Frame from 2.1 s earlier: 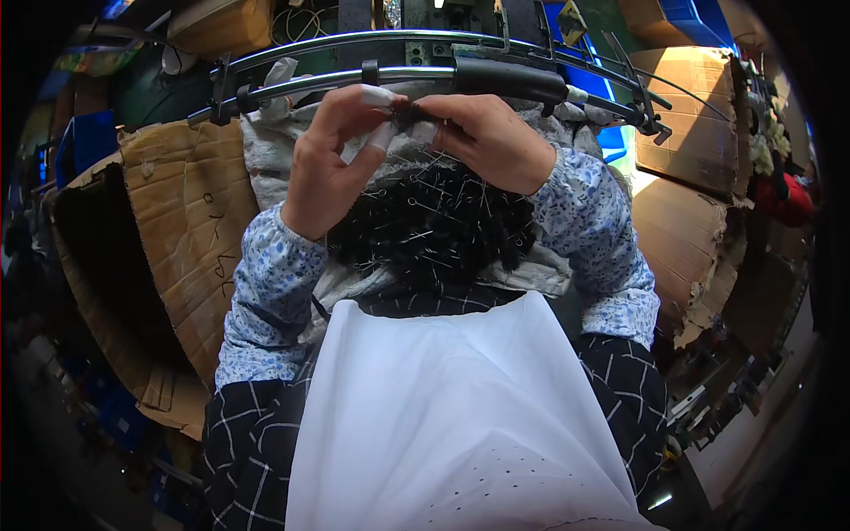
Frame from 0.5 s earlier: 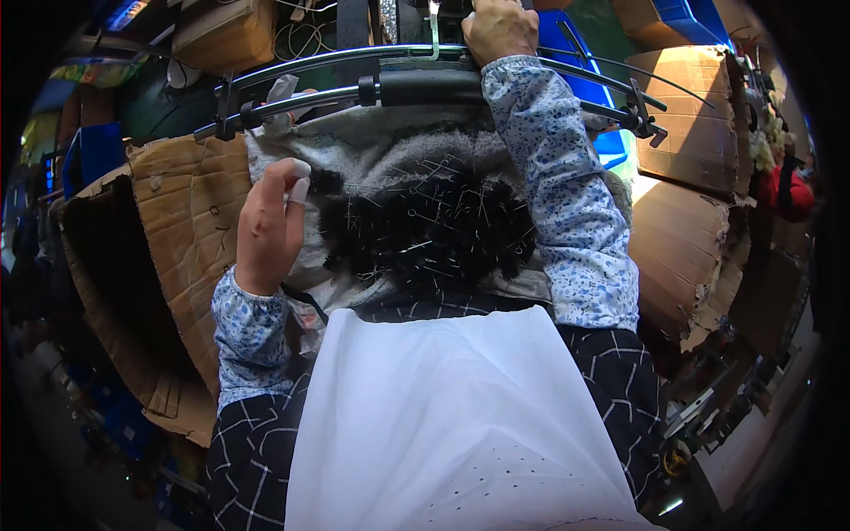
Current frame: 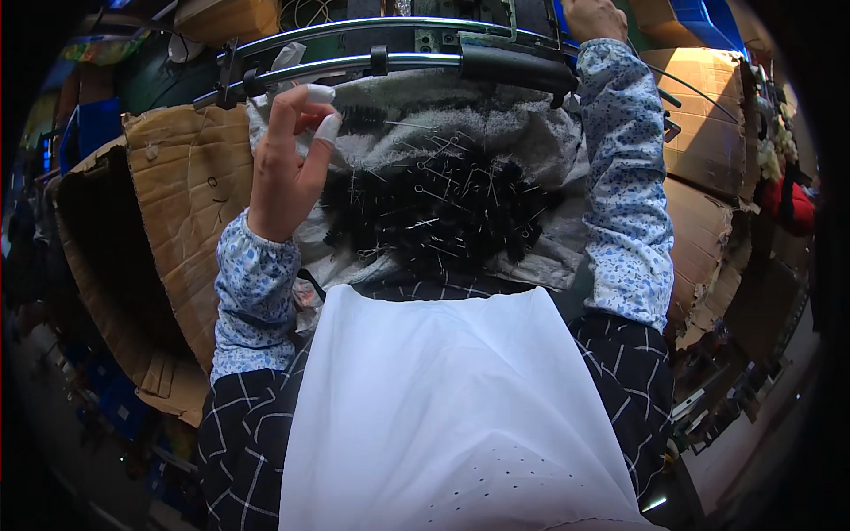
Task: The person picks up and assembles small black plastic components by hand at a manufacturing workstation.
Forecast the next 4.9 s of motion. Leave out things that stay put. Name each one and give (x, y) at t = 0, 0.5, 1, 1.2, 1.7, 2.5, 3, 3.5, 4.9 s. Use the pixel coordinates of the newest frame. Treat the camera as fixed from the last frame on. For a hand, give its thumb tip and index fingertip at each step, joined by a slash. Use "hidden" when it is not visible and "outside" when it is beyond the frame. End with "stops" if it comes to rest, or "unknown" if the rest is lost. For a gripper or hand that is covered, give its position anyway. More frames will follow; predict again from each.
sliding carriage with black sleeve: (518, 68) (518, 68) (518, 68) (518, 68) (512, 68) (446, 63) (519, 68) (519, 68) (456, 65)
small black wire-stem brush: (360, 121) (420, 89) outside outside outside hidden hidden hidden hidden
small black wire-stem brush: hidden hidden hidden hidden (353, 177) (340, 145) (363, 108) (428, 94) hidden
left hand: (331, 128)/(320, 94) (395, 104)/(387, 71) (347, 196)/(354, 178) (346, 193)/(356, 176) (338, 175)/(341, 148) (321, 148)/(307, 119) (334, 116)/(308, 83) (400, 103)/(365, 69) (293, 140)/(290, 116)
right hand: outside (497, 66)/(489, 45) outside outside outside outside outside (433, 102)/(424, 82) outside

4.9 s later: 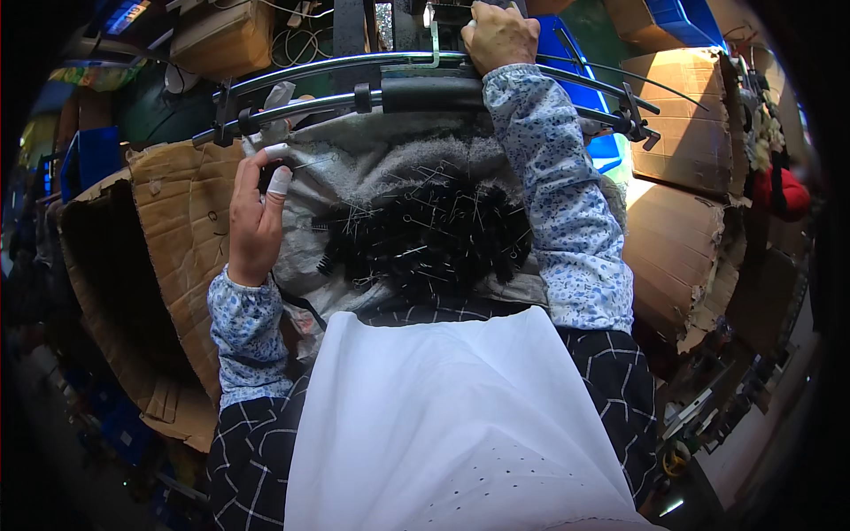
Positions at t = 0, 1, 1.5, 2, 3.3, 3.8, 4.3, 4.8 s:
sliding carriage with black sleeve: (437, 94) (494, 96) (494, 96) (488, 95) (482, 92) (489, 94) stops
small black wire-stem brush: (271, 174) (394, 136) (496, 15) (489, 10) hidden hidden hidden hidden
small black wire-stem brush: hidden hidden hidden hidden (312, 154) (396, 128) (362, 167) (490, 11)
left hand: (286, 175)/(282, 153) (363, 162)/(367, 126) (318, 224)/(317, 198) (323, 219)/(321, 193) (298, 181)/(298, 151) (363, 163)/(359, 128) (352, 199)/(340, 166) (360, 264)/(342, 227)
right hand: (474, 20)/(475, 15) (562, 32)/(563, 16) (504, 26)/(507, 13) (496, 18)/(498, 9) (521, 24)/(525, 13) (543, 32)/(540, 16) (392, 170)/(370, 152) (505, 16)/(503, 6)

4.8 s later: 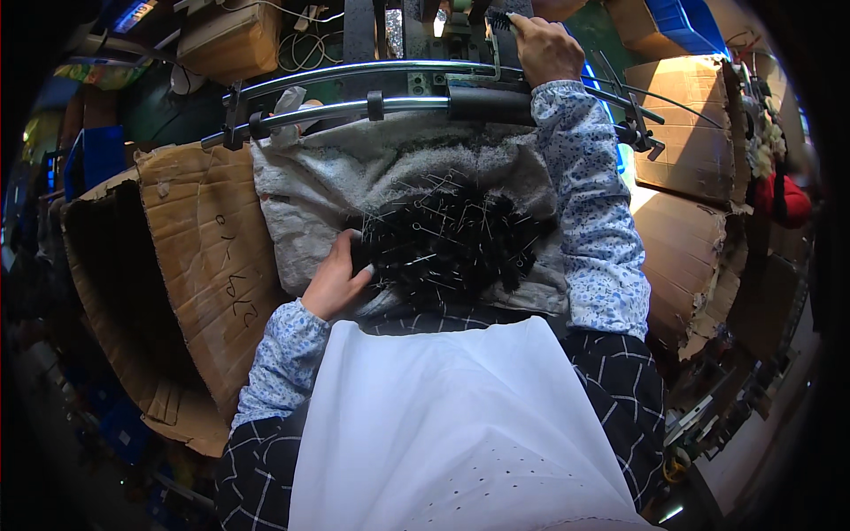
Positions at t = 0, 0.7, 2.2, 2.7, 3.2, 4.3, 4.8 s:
sliding carriage with black sleeve: (498, 105) (498, 105) (498, 105) (498, 105) (498, 105) (476, 105) (506, 107)
small black wire-stem brush: hidden hidden (401, 173) (495, 29) (492, 19) hidden hidden
small black wire-stem brush: hidden hidden (349, 172) (337, 169) (343, 191) (349, 171) (376, 163)
left hand: (367, 271)/(350, 234) (336, 239)/(330, 209) (372, 186)/(367, 146) (360, 180)/(352, 152) (368, 200)/(357, 170) (355, 196)/(357, 156) (356, 185)/(358, 147)
right hand: (515, 26)/(512, 16) (512, 25)/(506, 17) (596, 27)/(595, 13) (499, 48)/(493, 34) (506, 24)/(503, 11) (506, 34)/(510, 18) (586, 29)/(580, 23)

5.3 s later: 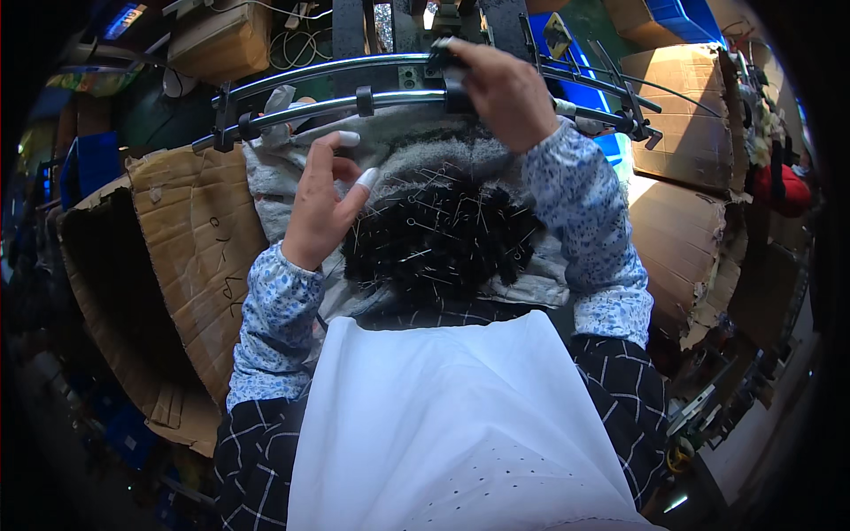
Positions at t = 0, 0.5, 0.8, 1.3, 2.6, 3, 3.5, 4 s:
sliding carriage with black sleeve: (465, 98) (465, 98) (495, 96) (441, 94) (484, 96) (484, 96) (490, 96) (451, 93)
small black wire-stem brush: (441, 57) (486, 8) (492, 8) hidden hidden hidden hidden hidden
small black wire-stem brush: hidden (343, 163) (327, 175) (312, 158) (432, 82) (490, 10) hidden hidden
small black wire-stem brush: hidden hidden hidden hidden hidden hidden (378, 208) (339, 169)
left hand: (368, 184)/(355, 139) (349, 171)/(341, 143) (335, 187)/(329, 157) (324, 168)/(304, 134) (392, 163)/(377, 124) (406, 230)/(409, 199) (370, 223)/(365, 205) (329, 194)/(323, 162)
right hand: (462, 68)/(456, 46) (510, 17)/(498, 8) (495, 20)/(489, 1) (478, 20)/(482, 18) (459, 85)/(448, 60) (501, 17)/(499, 9) (494, 17)/(495, 2) (485, 22)/(489, 15)

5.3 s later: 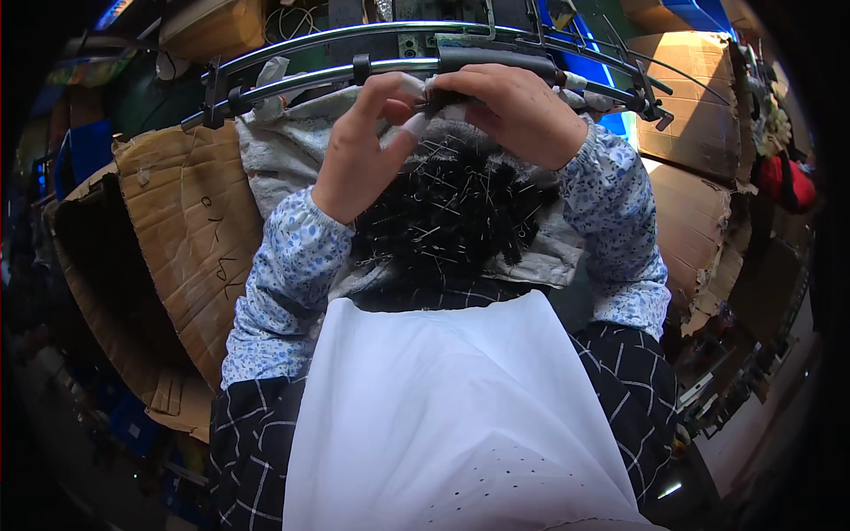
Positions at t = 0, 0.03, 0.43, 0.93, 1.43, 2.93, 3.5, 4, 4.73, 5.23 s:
sliding carriage with black sleeve: (497, 61) (497, 61) (497, 61) (492, 65) (447, 63) (493, 67) (493, 67) (491, 67) (499, 66) (504, 67)
small black wire-stem brush: (440, 97) (449, 76) outside hidden hidden hidden hidden hidden hidden hidden
small black wire-stem brush: hidden hidden hidden (381, 210) (348, 166) outside outside hidden hidden hidden
small black wire-stem brush: hidden hidden hidden hidden hidden hidden hidden (397, 176) (376, 115) (461, 128)
left hand: (430, 138)/(430, 103) (425, 143)/(422, 109) (419, 224)/(424, 202) (384, 227)/(382, 203) (346, 185)/(342, 145) (455, 182)/(458, 162) (443, 218)/(447, 195) (407, 188)/(411, 162) (358, 147)/(353, 102) (427, 148)/(444, 110)
right hand: (459, 94)/(444, 68) (469, 77)/(453, 52) outside outside outside outside outside (518, 0)/outside outside outside

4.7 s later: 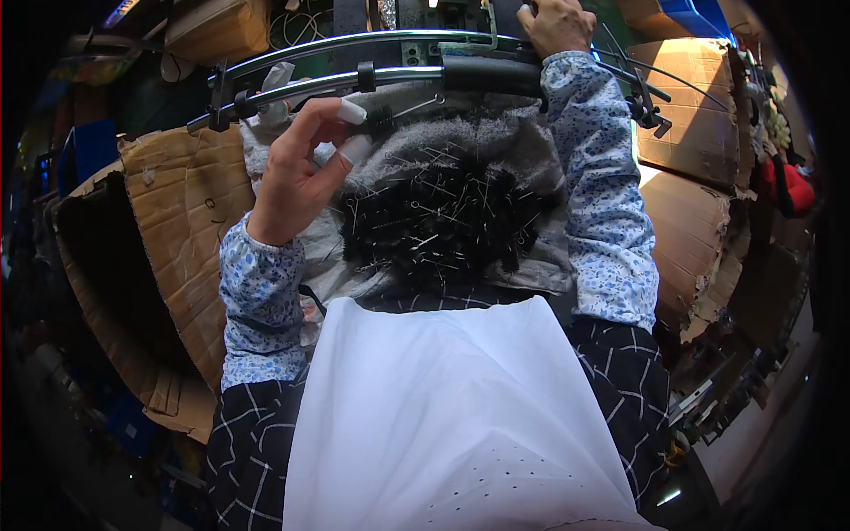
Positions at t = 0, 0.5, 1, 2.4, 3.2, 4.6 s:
sliding carriage with black sleeve: (497, 74) (500, 75) (500, 75) (436, 74) (500, 75) (492, 76)
small black wire-stem brush: (376, 123) (458, 135) (503, 6) hidden hidden hidden
small black wire-stem brush: hidden hidden hidden (392, 165) (475, 129) hidden
left hand: (359, 154)/(353, 111) (426, 155)/(441, 118) (458, 221)/(479, 196) (395, 185)/(398, 145) (445, 153)/(460, 120) (398, 191)/(405, 144)
right hand: (519, 2)/outside (602, 0)/outside (512, 23)/(504, 6) outside (534, 63)/(518, 36) (515, 8)/outside

